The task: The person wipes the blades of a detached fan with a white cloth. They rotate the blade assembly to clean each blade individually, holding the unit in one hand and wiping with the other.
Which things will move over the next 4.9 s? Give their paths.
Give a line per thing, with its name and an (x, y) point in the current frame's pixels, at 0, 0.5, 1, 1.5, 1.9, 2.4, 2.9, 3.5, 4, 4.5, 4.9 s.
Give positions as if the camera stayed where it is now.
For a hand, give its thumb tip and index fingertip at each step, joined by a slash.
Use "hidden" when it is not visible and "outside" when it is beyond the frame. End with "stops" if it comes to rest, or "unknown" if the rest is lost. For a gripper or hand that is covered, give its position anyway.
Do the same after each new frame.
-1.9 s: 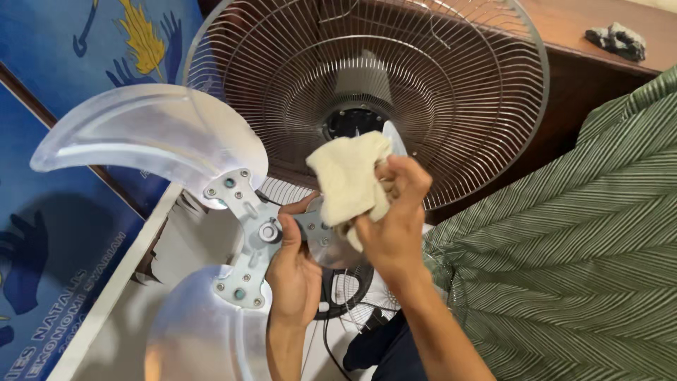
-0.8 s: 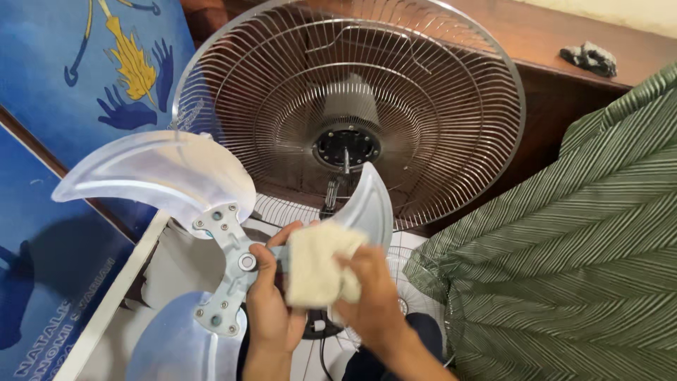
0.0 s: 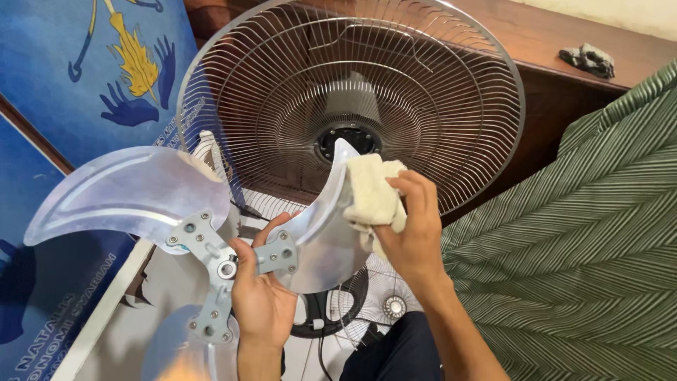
three-blade metal fan propeller: (226, 270) (218, 270) (221, 269) (225, 272) (227, 281) (220, 284) (238, 284) (225, 288) (230, 290) stops
white cloth: (373, 195) (355, 216) (319, 286) (357, 219) (365, 220) (356, 222) (383, 198) (324, 271) (354, 222) (364, 231) (310, 289)
left hand: (231, 242)/(284, 218) (227, 239)/(280, 221) (225, 239)/(280, 219) (234, 245)/(287, 227) (236, 256)/(289, 239) (229, 256)/(284, 243) (266, 253)/(303, 247) (253, 257)/(286, 250) (258, 262)/(286, 254) (264, 261)/(294, 251) (263, 260)/(294, 248)
right hand: (372, 218)/(391, 181) (359, 237)/(378, 202) (339, 304)/(318, 295) (369, 247)/(373, 211) (369, 244)/(380, 211) (360, 253)/(368, 213) (383, 228)/(400, 184) (337, 287)/(335, 257) (359, 257)/(366, 214) (361, 252)/(377, 223) (312, 318)/(305, 297)

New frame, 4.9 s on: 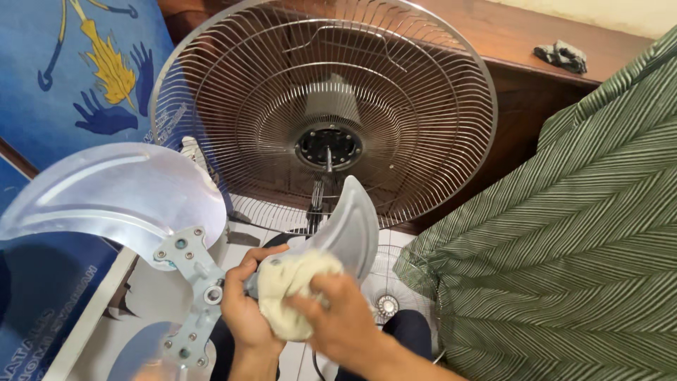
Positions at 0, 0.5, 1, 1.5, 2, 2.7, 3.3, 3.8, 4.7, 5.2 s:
three-blade metal fan propeller: (215, 294) (214, 303) (202, 300) (210, 303) (205, 300) (222, 305) (227, 305) (237, 310) (317, 259) (319, 265)
white cloth: (294, 291) (345, 206) (290, 304) (350, 199) (298, 276) (322, 243) (310, 286) (391, 202) (324, 257) (319, 272)
left hand: (246, 264)/(278, 251) (249, 274)/(274, 260) (235, 268)/(266, 249) (244, 274)/(267, 262) (240, 267)/(265, 257) (256, 275)/(277, 264) (253, 263)/(287, 257) (270, 271)/(294, 277) (331, 286)/(323, 239) (328, 283)/(324, 251)
right hand: (298, 320)/(288, 299) (348, 229)/(361, 191) (302, 323)/(295, 302) (346, 223)/(364, 187) (303, 290)/(307, 268) (319, 270)/(322, 239) (309, 296)/(326, 281) (389, 207)/(410, 185) (334, 276)/(335, 236) (327, 290)/(326, 257)

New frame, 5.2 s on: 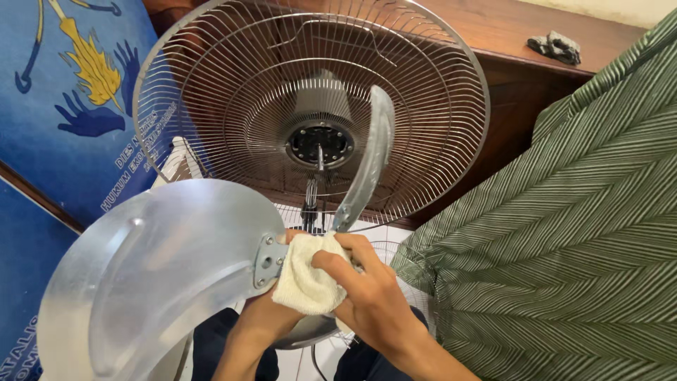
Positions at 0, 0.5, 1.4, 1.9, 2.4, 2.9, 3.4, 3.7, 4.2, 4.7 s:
three-blade metal fan propeller: (312, 267) (313, 274) (311, 250) (311, 261) (313, 273) (317, 274) (317, 276) (316, 276) (304, 268) (305, 270)
white cloth: (311, 275) (325, 272) (333, 253) (331, 261) (371, 239) (335, 268) (324, 276) (322, 278) (343, 280) (331, 270)
left hand: (322, 285)/(318, 252) (311, 284)/(308, 244) (303, 279)/(305, 275) (302, 286)/(304, 273) (308, 287)/(306, 287) (299, 297)/(308, 283) (299, 296)/(309, 277) (298, 295)/(310, 275) (301, 283)/(296, 285) (302, 286)/(300, 279)
right hand: (319, 293)/(317, 260) (325, 276)/(328, 246) (336, 259)/(337, 229) (332, 264)/(339, 235) (355, 237)/(385, 208) (333, 273)/(342, 243) (343, 294)/(331, 258) (349, 300)/(328, 258) (353, 289)/(349, 251) (331, 278)/(339, 246)

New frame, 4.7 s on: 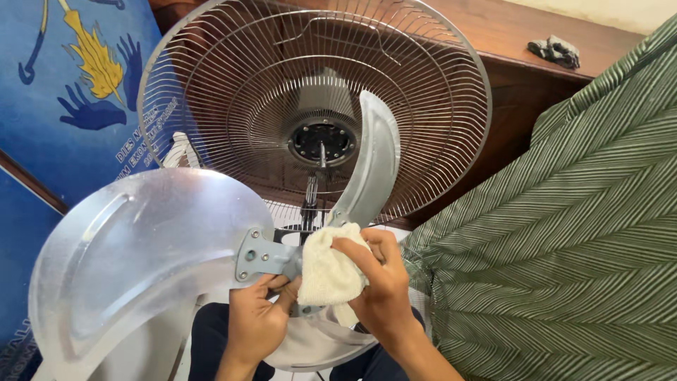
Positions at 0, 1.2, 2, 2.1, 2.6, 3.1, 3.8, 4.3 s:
three-blade metal fan propeller: (305, 267) (294, 262) (306, 273) (290, 264) (304, 263) (294, 258) (294, 261) (279, 264)
white cloth: (331, 267) (348, 263) (320, 274) (318, 279) (354, 259) (318, 271) (292, 298) (349, 249)
left hand: (302, 282)/(300, 275) (291, 275)/(289, 271) (296, 293)/(297, 279) (290, 278)/(288, 276) (301, 277)/(295, 266) (271, 275)/(289, 262) (232, 250)/(289, 240) (192, 256)/(257, 239)
right hand: (331, 275)/(339, 243) (338, 268)/(358, 230) (327, 289)/(326, 254) (330, 293)/(324, 257) (343, 270)/(365, 218) (326, 285)/(323, 242) (303, 310)/(284, 282) (357, 255)/(350, 224)

